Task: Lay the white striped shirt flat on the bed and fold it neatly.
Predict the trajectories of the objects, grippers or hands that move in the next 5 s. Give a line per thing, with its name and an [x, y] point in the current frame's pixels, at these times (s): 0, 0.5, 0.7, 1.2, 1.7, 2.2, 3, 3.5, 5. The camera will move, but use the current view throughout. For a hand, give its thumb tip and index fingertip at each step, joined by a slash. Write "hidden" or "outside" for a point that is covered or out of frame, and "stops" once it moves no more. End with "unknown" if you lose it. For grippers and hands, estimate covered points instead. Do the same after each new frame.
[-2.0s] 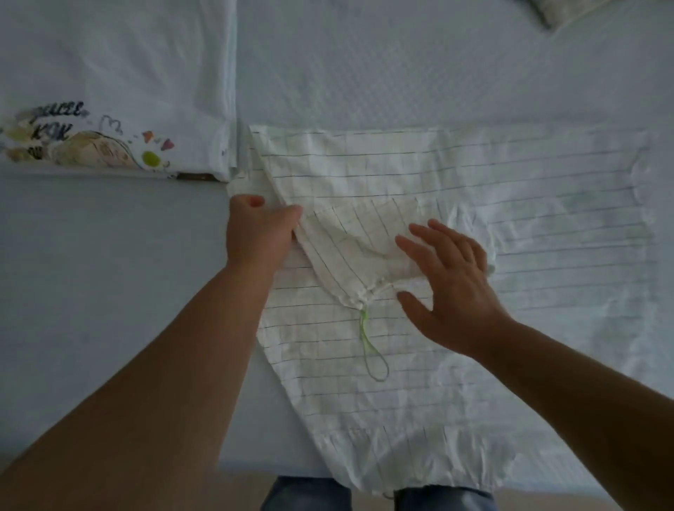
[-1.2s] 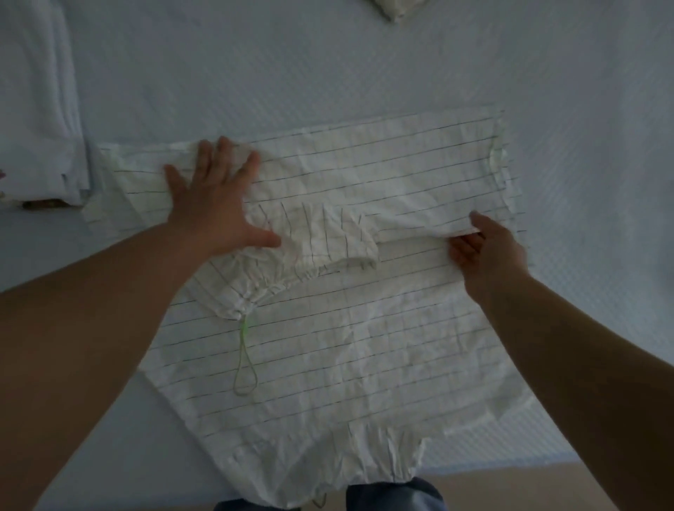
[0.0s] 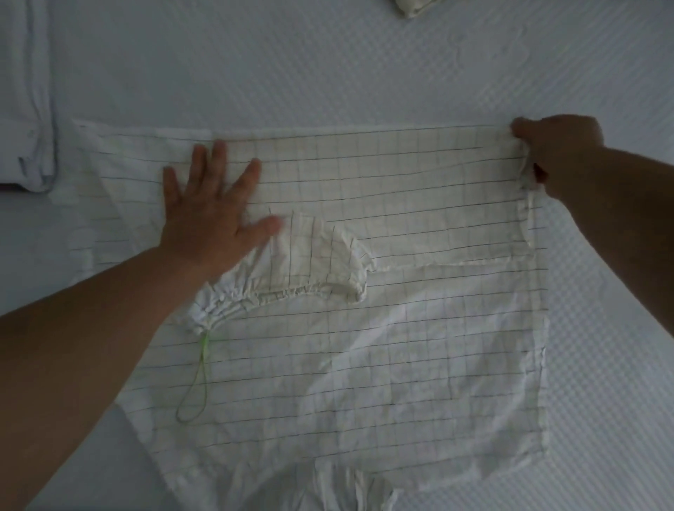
white striped shirt: [326, 300] [333, 297] [341, 301] [306, 307] [317, 344] [311, 365] [300, 234] [298, 232] [248, 246]
left hand: [284, 220]/[255, 154] [212, 177]/[177, 124] [187, 166]/[147, 114] [163, 359]/[153, 314] [191, 475]/[192, 464] [166, 502]/[181, 503] [129, 223]/[162, 213] [142, 198]/[143, 201] [112, 351]/[94, 348]
right hand: [510, 121]/[517, 132] [385, 196]/[405, 146] [385, 199]/[409, 147] [341, 366]/[367, 316] [399, 483]/[403, 492] [445, 484]/[448, 481] [349, 214]/[347, 169] [317, 162]/[330, 138] [169, 169]/[183, 184]

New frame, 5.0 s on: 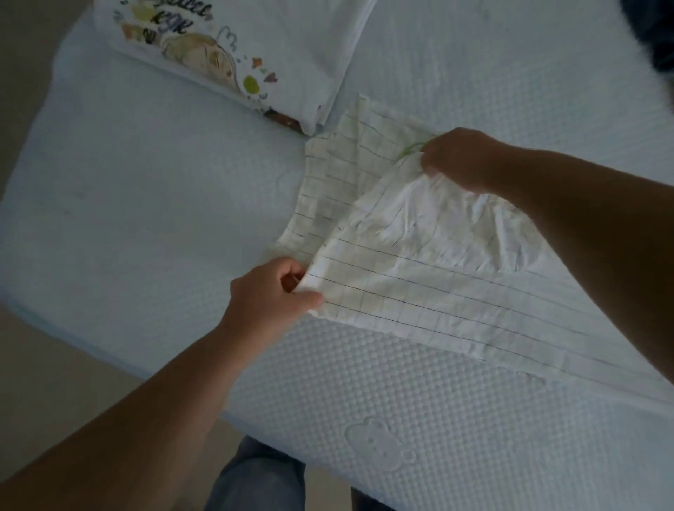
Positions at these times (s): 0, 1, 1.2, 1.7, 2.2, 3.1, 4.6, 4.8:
white striped shirt: [463, 258] [469, 254] [480, 258] [490, 263] [494, 272] [506, 270] [495, 264] [508, 275]
left hand: [324, 296]/[309, 287] [412, 243]/[414, 182] [426, 248]/[422, 182] [481, 332]/[490, 265] [447, 347]/[453, 342] [561, 328]/[561, 262] [504, 307]/[524, 270] [506, 298]/[522, 256]
right hand: [428, 166]/[425, 181] [489, 260]/[531, 213] [544, 318]/[598, 289] [615, 365]/outside [651, 381]/[658, 377] [634, 347]/[671, 318] outside outside

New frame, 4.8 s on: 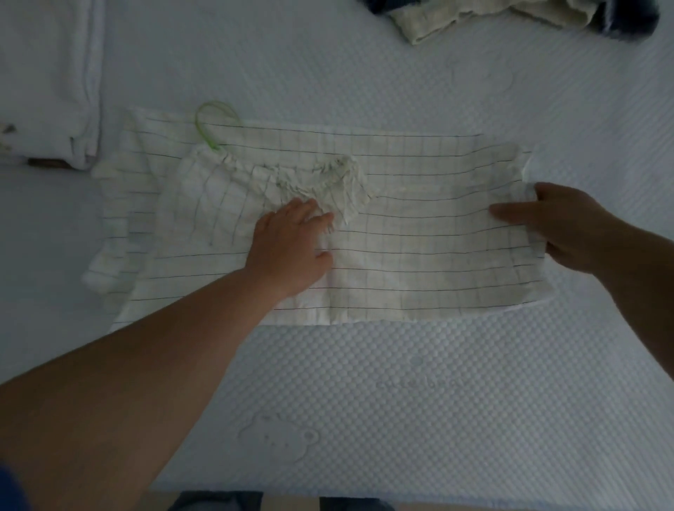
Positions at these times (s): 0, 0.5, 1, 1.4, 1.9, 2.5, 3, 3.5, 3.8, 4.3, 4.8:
white striped shirt: [332, 227] [200, 222] [189, 221] [189, 223] [190, 230] [173, 232] [197, 222] [203, 224] [202, 222] [205, 220] [208, 218]
left hand: [328, 247]/[330, 205] [127, 184]/[178, 206] [137, 233]/[124, 233] [112, 238]/[77, 215] [109, 270]/[102, 287] [89, 300]/[81, 336] [198, 259]/[187, 208] [203, 257]/[173, 199] [284, 325]/[293, 274] [287, 329]/[302, 284] [308, 334]/[309, 330]
right hand: [485, 213]/[485, 203] [110, 163]/[137, 145] [212, 204]/[237, 163] [202, 217]/[248, 166] [116, 169]/[96, 151] [106, 127]/[105, 115] [243, 267]/[274, 209] [296, 169]/[328, 157] [301, 138]/[305, 153] [303, 126]/[306, 127] [307, 109]/[306, 113]

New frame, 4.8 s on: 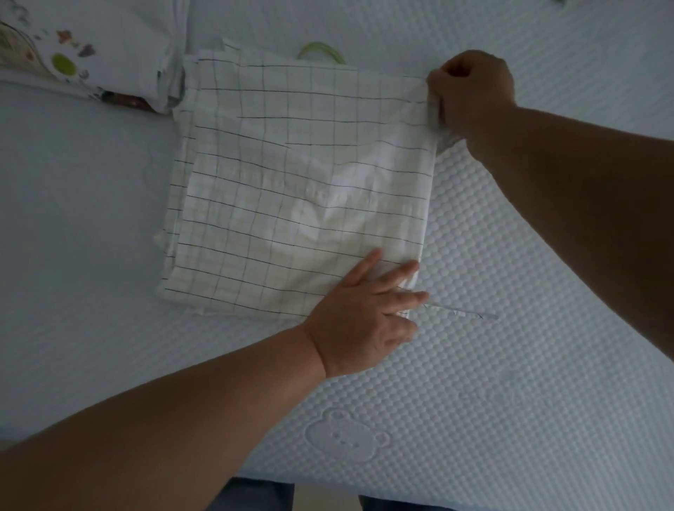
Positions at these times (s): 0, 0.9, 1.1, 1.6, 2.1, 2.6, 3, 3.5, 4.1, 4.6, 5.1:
white striped shirt: [300, 190] [307, 196] [306, 199] [300, 193] [304, 193] [302, 196] [355, 122] [213, 281] [241, 282] [249, 273] [34, 229]
left hand: [402, 334]/[403, 330] [243, 92]/[220, 110] [246, 106]/[215, 108] [200, 51]/[195, 73] [301, 181]/[284, 115] [222, 232]/[201, 203] [222, 146]/[257, 169] [62, 235]/[106, 286] [143, 235]/[137, 218] [123, 258]/[123, 269] outside
right hand: [434, 71]/[430, 76] [362, 192]/[399, 133] [359, 192]/[397, 133] [353, 193]/[393, 136] [333, 210]/[361, 148] [385, 191]/[413, 181] [395, 60]/[407, 35] [187, 415]/[162, 367] [318, 316]/[326, 313] [317, 304]/[325, 294] [220, 225]/[211, 185]

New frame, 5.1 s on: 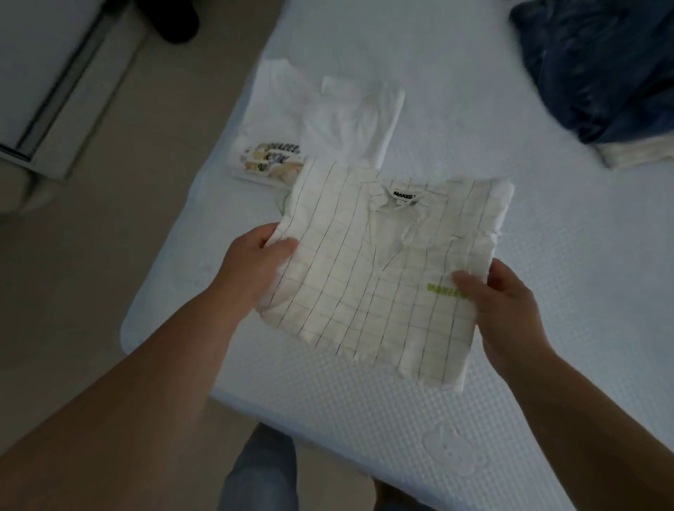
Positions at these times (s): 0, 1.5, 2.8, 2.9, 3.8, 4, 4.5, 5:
white striped shirt: [381, 269] [317, 133] [314, 131] [317, 135] [313, 126] [316, 132] [308, 127] [305, 121]
left hand: [298, 241]/[305, 236] [250, 142]/[240, 129] [299, 81]/[304, 80] [322, 78]/[322, 73] [311, 101]/[319, 101] [310, 97]/[321, 97] [319, 120]/[307, 71] [271, 103]/[278, 80]
right hand: [454, 277]/[453, 261] [360, 152]/[374, 151] [309, 115]/[333, 96] [328, 140]/[352, 106] [342, 106]/[360, 66] [340, 78]/[338, 72] [324, 81]/[313, 37] [323, 152]/[322, 146]

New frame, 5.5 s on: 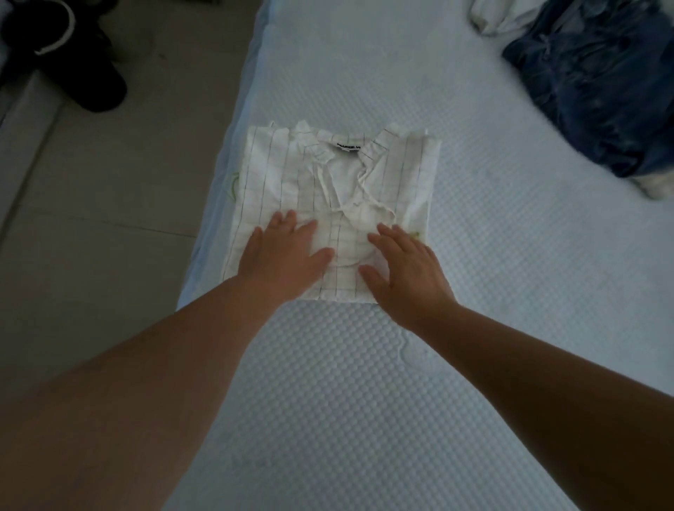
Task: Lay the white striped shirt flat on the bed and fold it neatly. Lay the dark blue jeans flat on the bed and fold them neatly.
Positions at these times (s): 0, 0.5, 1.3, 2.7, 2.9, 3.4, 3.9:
white striped shirt: [332, 216] [312, 207] stops
dark blue jeans: [600, 84] [600, 84] outside hidden hidden hidden hidden
left hand: [330, 247]/[314, 210] [447, 418]/[435, 390] [549, 298]/[531, 266] unknown
right hand: [358, 260]/[367, 226] [616, 474]/[599, 456] [622, 185]/[633, 144] unknown

